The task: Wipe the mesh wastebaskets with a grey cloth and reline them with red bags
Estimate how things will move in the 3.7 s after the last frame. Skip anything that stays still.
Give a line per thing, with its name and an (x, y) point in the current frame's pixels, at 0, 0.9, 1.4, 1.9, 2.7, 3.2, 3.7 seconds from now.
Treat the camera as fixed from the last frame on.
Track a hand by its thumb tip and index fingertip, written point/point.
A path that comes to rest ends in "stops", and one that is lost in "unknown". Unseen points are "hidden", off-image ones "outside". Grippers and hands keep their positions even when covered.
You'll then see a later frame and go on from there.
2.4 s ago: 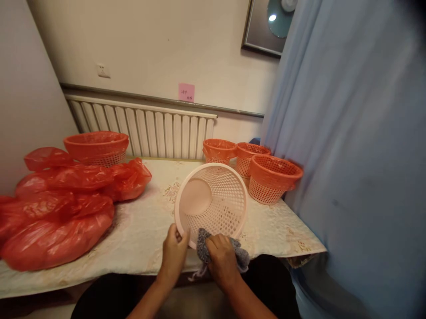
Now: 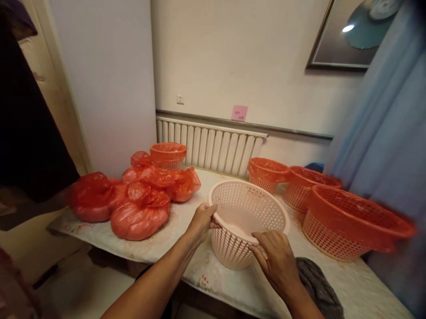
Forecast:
pink mesh wastebasket: (245, 225) (238, 216) (240, 219) (247, 241) stops
empty red plastic bag: (153, 177) (150, 176) (156, 158) (226, 178) (256, 204) (253, 197) (299, 173)
left hand: (220, 203)/(218, 211) (153, 178)/(150, 178) (143, 149)/(141, 152) unknown
right hand: (254, 243)/(254, 237) (247, 236)/(250, 239) (247, 238)/(249, 239) (281, 211)/(266, 193) (296, 193)/(294, 193) (348, 200)/(352, 197) (393, 159)/(393, 150)

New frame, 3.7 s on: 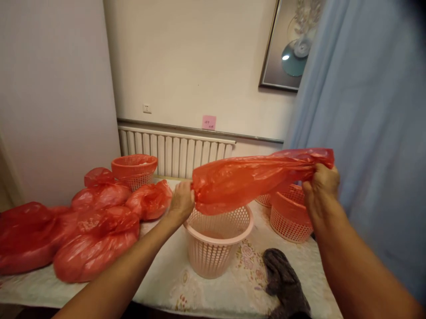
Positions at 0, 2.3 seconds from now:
empty red plastic bag: (256, 179) (209, 228)
left hand: (193, 193)/(193, 188) (180, 194)/(179, 196)
right hand: (312, 162)/(312, 156) (221, 191)/(223, 192)

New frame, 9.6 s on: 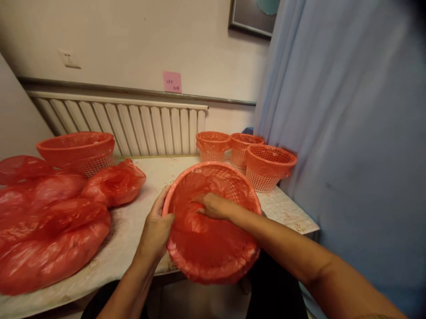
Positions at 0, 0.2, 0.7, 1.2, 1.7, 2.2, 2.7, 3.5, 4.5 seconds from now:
pink mesh wastebasket: (212, 222) (200, 204) (190, 196) (190, 195) (189, 193) (192, 196) (193, 195) (195, 194) (199, 192)
empty red plastic bag: (210, 225) (199, 209) (189, 189) (189, 187) (188, 185) (191, 187) (192, 187) (194, 186) (198, 183)
left hand: (176, 216)/(173, 186) (167, 203)/(164, 178) (171, 198)/(173, 190) (190, 208)/(185, 211) (198, 212)/(199, 204) (185, 207)/(184, 207) (186, 208)/(185, 211) (181, 204)/(180, 207) (199, 207)/(195, 209)
right hand: (199, 209)/(191, 201) (205, 211)/(198, 204) (192, 217)/(199, 211) (214, 203)/(211, 193) (196, 207)/(202, 205) (209, 202)/(214, 200) (207, 207)/(209, 202) (221, 200)/(220, 194) (203, 208)/(208, 205)

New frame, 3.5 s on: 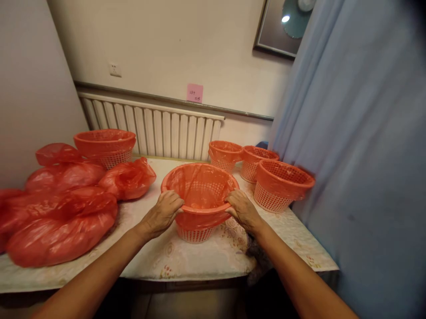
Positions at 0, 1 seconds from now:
left hand: (184, 209)/(182, 211) (201, 214)/(197, 217)
right hand: (224, 211)/(225, 205) (205, 217)/(210, 215)

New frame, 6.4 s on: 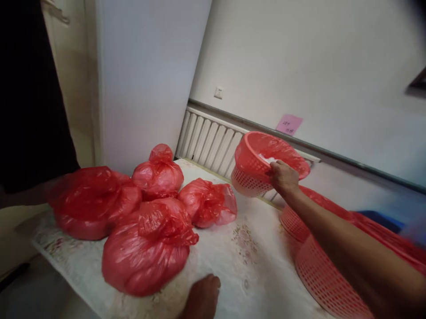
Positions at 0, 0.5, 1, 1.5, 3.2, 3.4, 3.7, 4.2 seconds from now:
pink mesh wastebasket: (265, 167) outside outside outside outside stops
red plastic bag with white waste: (270, 158) (376, 306) outside outside outside outside outside outside
left hand: (217, 289)/(220, 295) (214, 318)/outside (278, 312)/(276, 304) outside (300, 277)/(317, 282) (297, 274)/(309, 272) (314, 269)/(321, 273) (318, 258)/(316, 275)
right hand: (269, 171)/(271, 171) outside outside unknown

